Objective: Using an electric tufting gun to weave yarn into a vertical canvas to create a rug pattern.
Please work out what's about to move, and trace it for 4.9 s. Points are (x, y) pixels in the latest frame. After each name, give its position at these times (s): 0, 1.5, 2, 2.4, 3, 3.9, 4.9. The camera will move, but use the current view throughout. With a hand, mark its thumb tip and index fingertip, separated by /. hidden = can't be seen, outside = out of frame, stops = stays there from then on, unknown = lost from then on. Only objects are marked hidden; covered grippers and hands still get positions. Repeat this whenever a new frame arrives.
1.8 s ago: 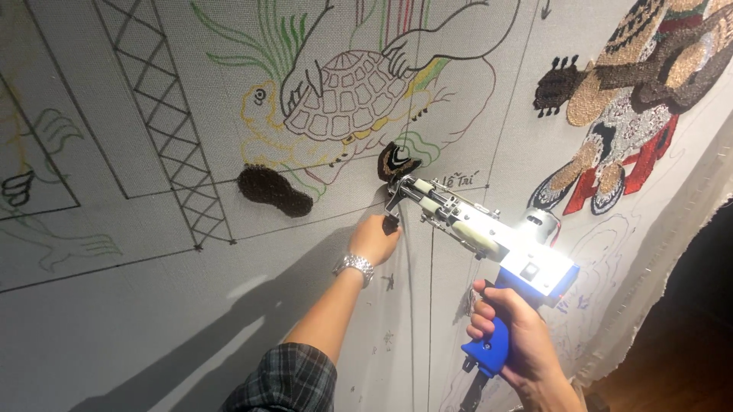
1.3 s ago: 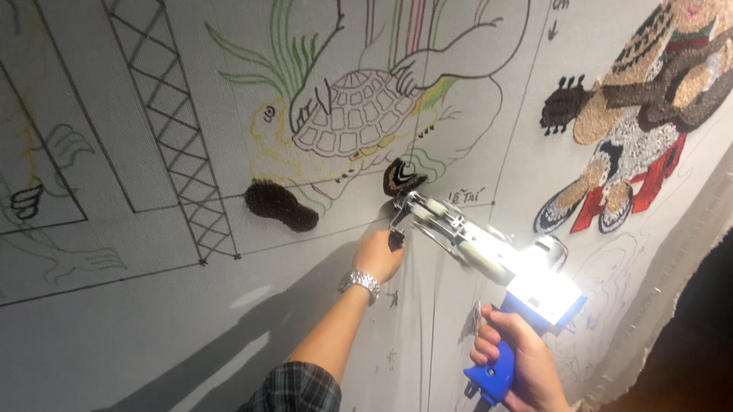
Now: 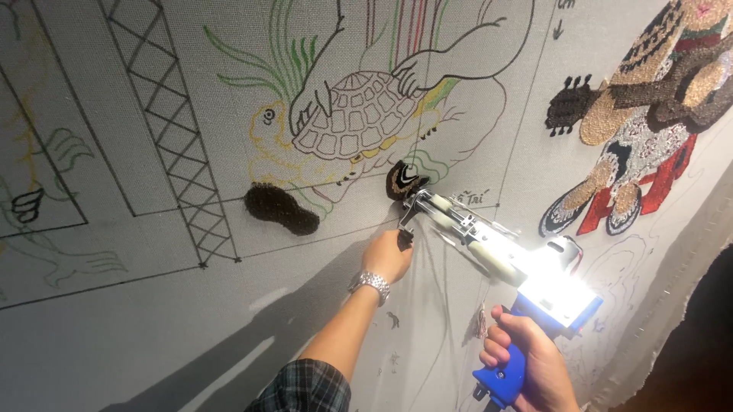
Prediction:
blue and silver electric tufting gun: (515, 268) (521, 265) (587, 279) (590, 289) (408, 309) (401, 327) (397, 331)
left hand: (411, 245)/(405, 245) (420, 243)/(413, 247) (490, 259)/(487, 252) (487, 274)/(491, 277) (349, 348)/(351, 355) (347, 369)/(345, 366) (320, 379)/(338, 367)
right hand: (508, 316)/(496, 314) (513, 314)/(495, 308) (608, 344)/(571, 325) (622, 351)/(585, 340) (482, 233)/(471, 217) (435, 231)/(435, 195) (434, 201)/(442, 197)

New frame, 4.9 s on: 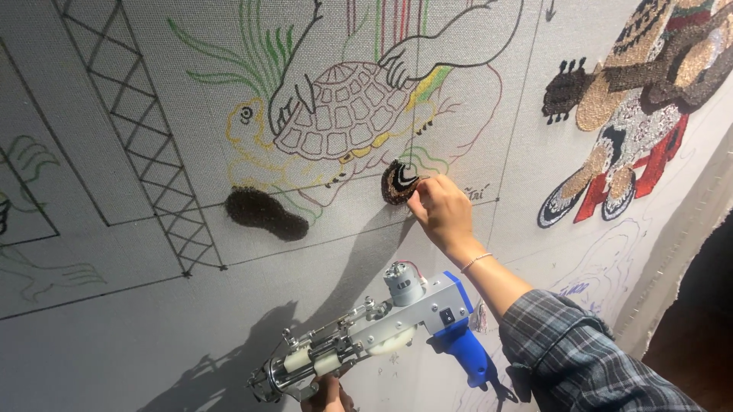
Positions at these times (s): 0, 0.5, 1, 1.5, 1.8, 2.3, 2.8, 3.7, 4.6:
blue and silver electric tufting gun: (387, 327) (385, 325) (387, 329) (383, 328) (372, 325) (340, 319) (333, 334) (392, 309) (495, 279)
left hand: (311, 381)/(329, 367) (315, 378)/(355, 366) (329, 373)/(338, 365) (312, 378)/(355, 377) (323, 369)/(324, 362) (294, 375)/(303, 363) (285, 384)/(294, 378) (321, 350)/(329, 346) (408, 297)/(407, 318)
right hand: (411, 195)/(419, 190) (432, 200)/(437, 198) (424, 201)/(428, 195) (443, 214)/(445, 208) (425, 240)/(427, 239) (392, 345)/(384, 325) (417, 238)/(422, 239) (460, 328)/(435, 339) (550, 312)/(525, 328)

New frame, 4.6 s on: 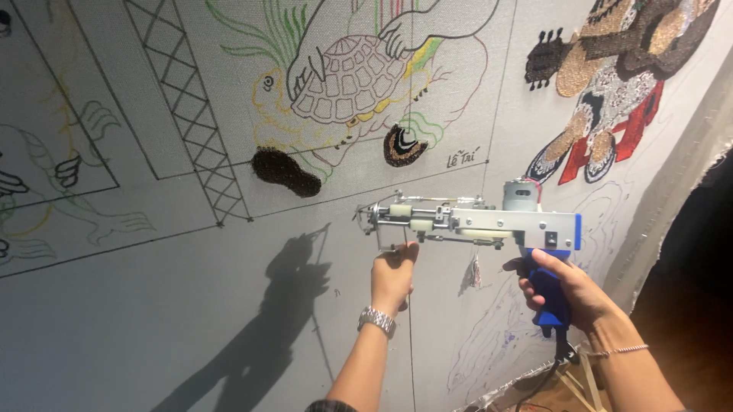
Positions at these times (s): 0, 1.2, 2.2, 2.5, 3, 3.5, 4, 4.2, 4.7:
blue and silver electric tufting gun: (490, 227) (542, 199) (503, 200) (504, 201) (505, 200) (509, 200) (508, 200) (522, 201) (570, 209)
left hand: (414, 244)/(413, 264) (459, 200)/(460, 210) (433, 191)/(424, 201) (426, 192)/(418, 204) (428, 190)/(417, 206) (431, 189)/(421, 205) (432, 188)/(421, 201) (441, 195)/(439, 198) (486, 201)/(491, 205)
right hand: (537, 252)/(516, 268) (568, 232)/(545, 243) (505, 232)/(487, 240) (507, 232)/(488, 245) (509, 230)/(488, 243) (513, 230)/(492, 242) (513, 229)/(490, 239) (526, 235)/(504, 241) (587, 264)/(576, 263)

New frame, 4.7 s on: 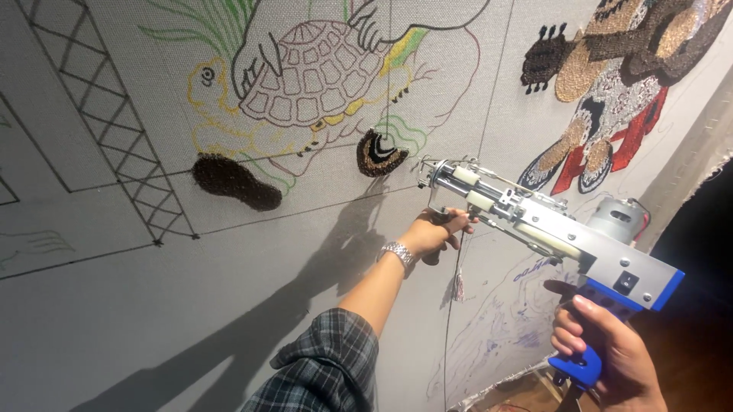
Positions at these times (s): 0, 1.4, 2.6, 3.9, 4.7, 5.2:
blue and silver electric tufting gun: (561, 235) (507, 218) (532, 224) (370, 272) (372, 287) (374, 289)
left hand: (468, 219)/(474, 222) (438, 209)/(435, 211) (452, 209)/(455, 213) (314, 320)/(312, 313) (320, 325)/(325, 317) (324, 327)/(324, 316)
right hand: (578, 302)/(565, 297) (514, 275)/(500, 269) (545, 284)/(540, 284) (421, 154)/(422, 158) (400, 164)/(406, 158) (421, 154)/(428, 160)

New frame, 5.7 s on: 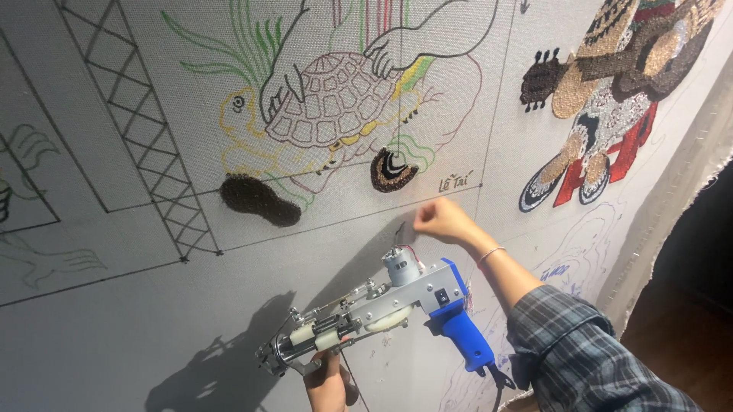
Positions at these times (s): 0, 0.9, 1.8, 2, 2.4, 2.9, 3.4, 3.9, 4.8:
blue and silver electric tufting gun: (386, 310) (385, 313) (460, 300) (489, 298) (531, 298) (561, 265) (552, 242) (550, 237) (519, 224)
left hand: (337, 345)/(342, 340) (328, 353)/(331, 352) (386, 333)/(395, 338) (404, 319)/(416, 331) (438, 317)/(445, 325) (465, 258)/(460, 266) (464, 234)/(456, 242) (462, 229)/(452, 239) (443, 220)/(434, 229)
right hand: (415, 227)/(421, 230) (434, 275)/(423, 284) (510, 319)/(498, 340) (542, 326)/(525, 344) (582, 334)/(570, 347) (595, 316)/(587, 319) (568, 287)/(567, 285) (566, 281)/(568, 279) (534, 271)/(527, 276)

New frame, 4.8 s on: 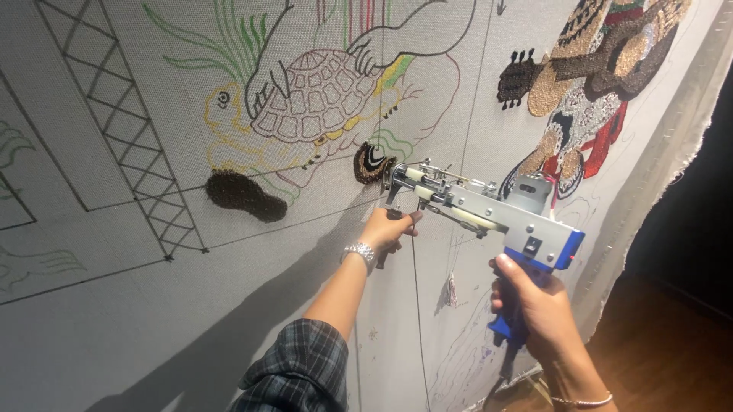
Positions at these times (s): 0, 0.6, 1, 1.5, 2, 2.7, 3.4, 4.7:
blue and silver electric tufting gun: (493, 216) (478, 226) (480, 226) (484, 222) (489, 223) (486, 219) (540, 230) (504, 263)
left hand: (422, 215)/(414, 224) (405, 214)/(395, 221) (406, 215)/(397, 223) (409, 211)/(402, 220) (412, 210)/(405, 219) (418, 207)/(408, 219) (461, 218)/(462, 222) (418, 256)/(423, 257)
right hand: (505, 260)/(500, 265) (474, 269)/(468, 274) (475, 268)/(474, 274) (482, 264)/(473, 268) (486, 264)/(475, 265) (485, 265)/(476, 268) (555, 280)/(553, 282) (535, 304)/(526, 311)

